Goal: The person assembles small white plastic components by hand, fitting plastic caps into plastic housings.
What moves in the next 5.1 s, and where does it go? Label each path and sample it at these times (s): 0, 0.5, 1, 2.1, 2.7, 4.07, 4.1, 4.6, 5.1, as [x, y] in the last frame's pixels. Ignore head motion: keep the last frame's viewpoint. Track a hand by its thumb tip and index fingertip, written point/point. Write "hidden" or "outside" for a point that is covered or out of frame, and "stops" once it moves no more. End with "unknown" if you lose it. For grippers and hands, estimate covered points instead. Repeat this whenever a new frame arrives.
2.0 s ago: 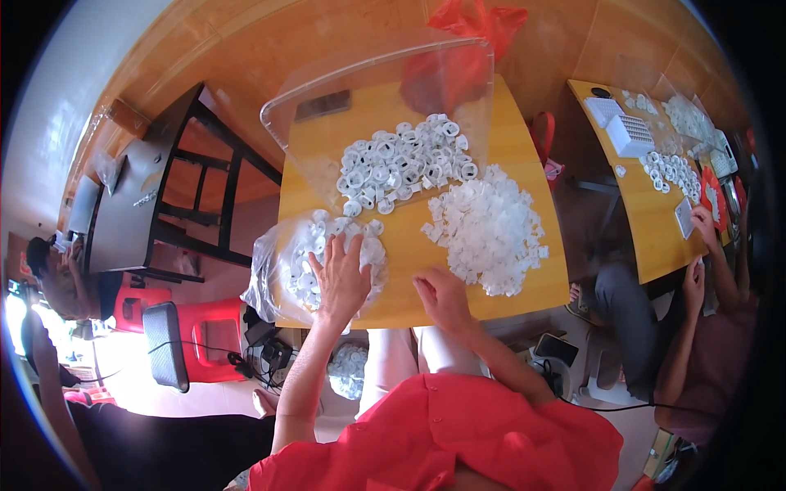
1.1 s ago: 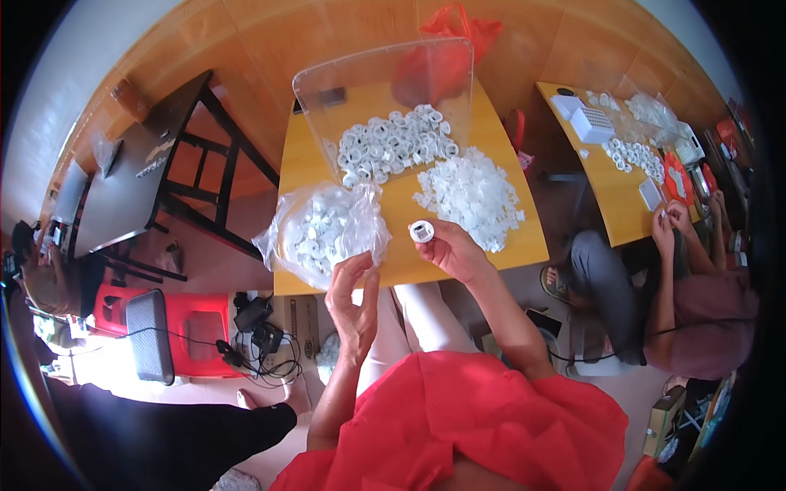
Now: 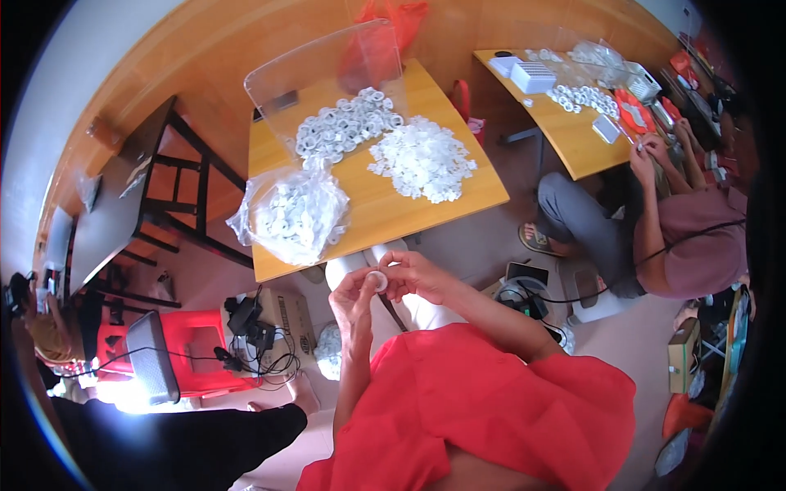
round white plastic housing: [377, 281] [378, 269] [382, 264] [375, 246] [374, 249] [376, 247] stops
small translucent plastic cap: hidden hidden hidden [407, 196] [401, 217] [376, 243] stops
left hand: [372, 276]/[373, 269] [372, 264]/[376, 261] [377, 258]/[382, 256] [363, 247]/[371, 236] [364, 251]/[370, 240] [368, 251]/[376, 237] stops
right hand: [384, 265]/[381, 269] [454, 199]/[457, 189] [435, 200]/[436, 185] [410, 201]/[408, 198] [414, 206]/[407, 201] [389, 246]/[381, 237] stops

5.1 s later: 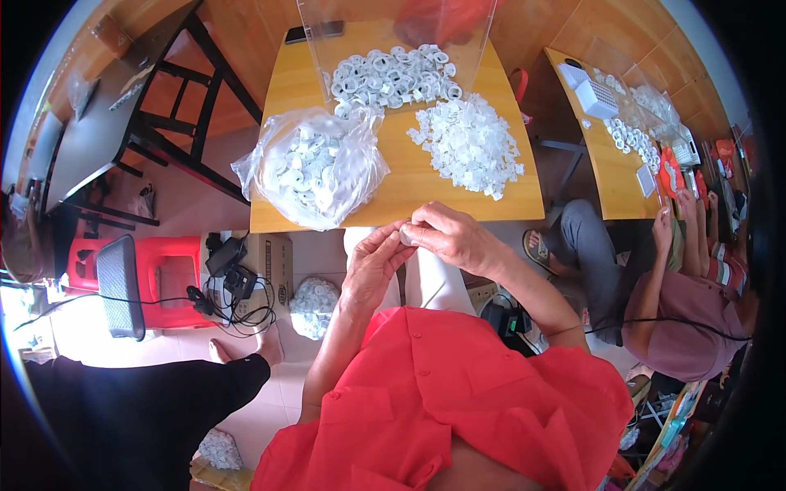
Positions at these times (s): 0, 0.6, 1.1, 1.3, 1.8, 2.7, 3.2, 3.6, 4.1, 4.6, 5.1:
round white plastic housing: hidden hidden hidden hidden hidden hidden hidden hidden [395, 161] [380, 184] [408, 205]
small translucent plastic cap: hidden hidden hidden hidden hidden hidden hidden hidden [412, 135] [415, 141] [416, 204]
left hand: [392, 233]/[405, 223] [395, 234]/[407, 221] [399, 236]/[404, 225] [397, 231]/[399, 219] [396, 235]/[397, 223] [399, 161]/[406, 139] [392, 99]/[386, 91] [391, 92]/[386, 85] [375, 158]/[388, 149] [365, 188]/[379, 167] [399, 215]/[402, 190]
right hand: [419, 239]/[410, 230] [416, 241]/[413, 230] [407, 247]/[404, 224] [408, 242]/[414, 227] [404, 236]/[408, 231] [424, 203]/[425, 197] [422, 206]/[422, 201] [427, 176]/[428, 174] [413, 138]/[415, 134] [418, 152]/[418, 140] [421, 214]/[424, 193]

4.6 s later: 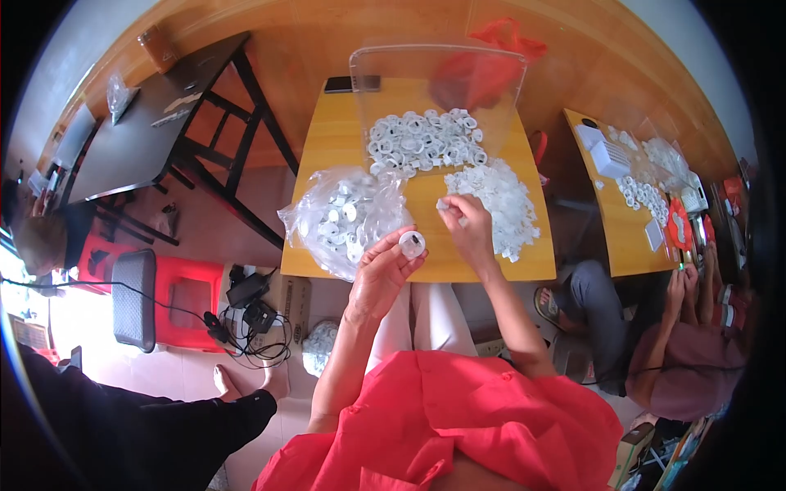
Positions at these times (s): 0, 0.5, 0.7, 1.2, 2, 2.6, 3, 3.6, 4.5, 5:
round white plastic housing: [411, 243] [435, 264] [435, 267] [439, 267] [439, 269] [437, 274] [434, 275] hidden hidden hidden
small translucent plastic cap: [443, 204] [443, 264] [442, 268] [446, 266] [439, 270] [437, 274] [434, 275] hidden hidden hidden
left hand: [398, 246]/[412, 228] [426, 272]/[431, 250] [426, 276]/[429, 252] [429, 278]/[432, 255] [426, 276]/[433, 259] [430, 279]/[430, 263] [433, 284]/[434, 265] [339, 213]/[337, 190] [414, 161]/[412, 157] [427, 264]/[422, 243]
right hand: [445, 214]/[446, 202] [446, 273]/[451, 255] [445, 276]/[449, 259] [452, 275]/[454, 267] [445, 290]/[442, 278] [447, 279]/[450, 270] [443, 276]/[445, 272] [449, 253]/[453, 247] [442, 258]/[444, 257] [448, 200]/[452, 196]

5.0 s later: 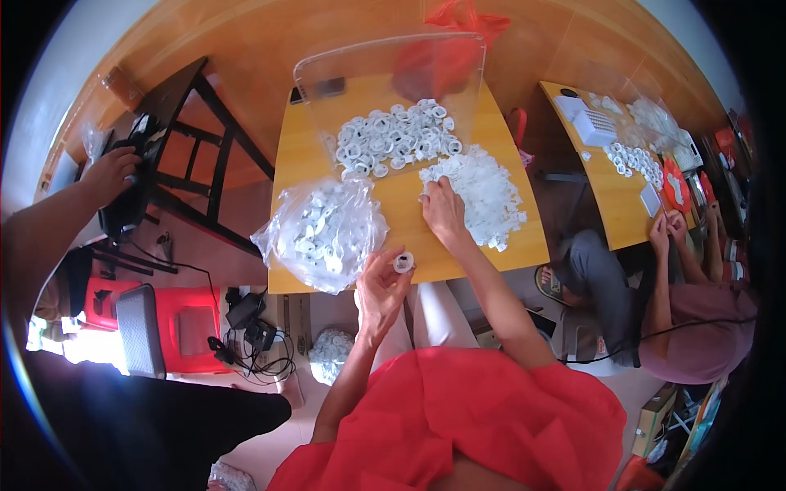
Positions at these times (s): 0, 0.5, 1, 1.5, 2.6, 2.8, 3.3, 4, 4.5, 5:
round white plastic housing: [403, 261] [385, 279] [403, 282] [400, 284] [403, 290] [398, 289] [405, 285] [402, 288] hidden hidden
small translucent plastic cap: [424, 198] [421, 200] [414, 275] [412, 282] [405, 291] [398, 289] [405, 285] [402, 288] hidden hidden
left hand: [408, 269]/[401, 248] [392, 288]/[384, 267] [408, 291]/[400, 268] [395, 293]/[392, 271] [392, 291]/[397, 275] [397, 292]/[398, 280] [403, 290]/[396, 280] [402, 290]/[402, 283] [321, 233]/[321, 218] [292, 212]/[264, 177]
right hand: [426, 197]/[430, 193] [421, 209]/[418, 198] [419, 277]/[413, 264] [417, 288]/[411, 271] [411, 299]/[405, 280] [409, 300]/[396, 281] [414, 289]/[415, 281] [411, 288]/[413, 286] [402, 249]/[410, 228] [384, 187]/[370, 182]

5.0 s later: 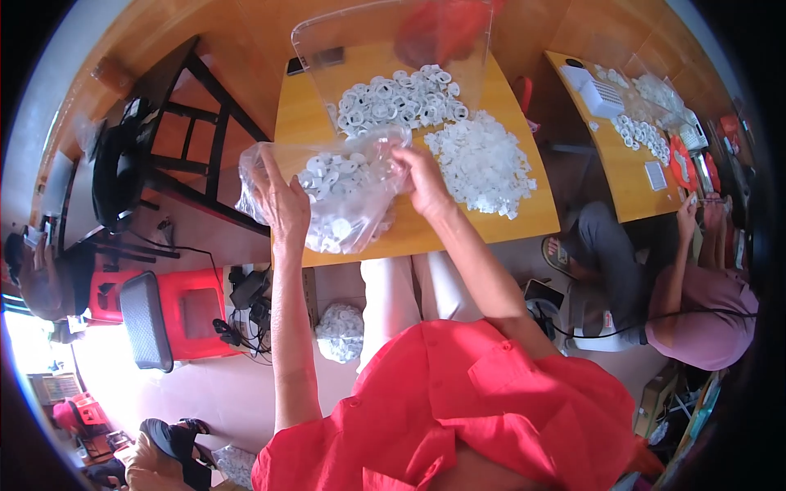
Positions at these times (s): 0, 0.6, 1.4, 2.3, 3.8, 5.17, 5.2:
round white plastic housing: hidden hidden [434, 236] [415, 264] [426, 262] [419, 261] [418, 261]
small translucent plastic cap: hidden hidden hidden [485, 205] [433, 257] [425, 261] [424, 259]
left hand: [294, 181]/[264, 146] [325, 209]/[311, 182] [407, 242]/[422, 227] [398, 265]/[412, 252] [404, 264]/[415, 250] [413, 266]/[413, 253] [413, 265]/[413, 252]
right hand: [391, 152]/[376, 147] [421, 135]/[421, 125] [441, 246]/[436, 238] [483, 214]/[485, 202] [439, 257]/[438, 249] [429, 266]/[427, 255] [431, 265]/[430, 250]

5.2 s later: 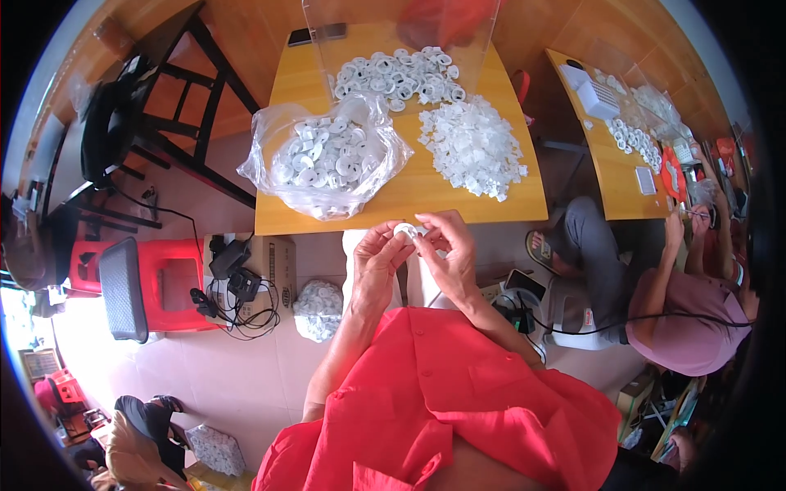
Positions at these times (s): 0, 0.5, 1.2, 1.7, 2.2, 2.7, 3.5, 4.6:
round white plastic housing: [405, 232] [405, 230] [346, 196] hidden hidden hidden hidden hidden
round white plastic housing: hidden hidden hidden hidden [424, 101] [422, 204] [418, 242] [411, 249]
small translucent plastic cap: [411, 231] [405, 230] [346, 196] hidden hidden hidden hidden hidden
small translucent plastic cap: hidden hidden hidden hidden hidden hidden [434, 235] [499, 195]
left hand: [400, 236]/[400, 223] [404, 234]/[403, 224] [349, 201]/[350, 189] [360, 204]/[362, 182] [403, 239]/[407, 224] [392, 214]/[403, 199] [400, 236]/[412, 227] [390, 243]/[406, 235]
right hand: [418, 236]/[419, 222] [414, 233]/[416, 229] [418, 226]/[418, 214] [458, 175]/[458, 170] [423, 108]/[426, 102] [432, 211]/[428, 203] [442, 244]/[434, 222] [503, 202]/[506, 192]

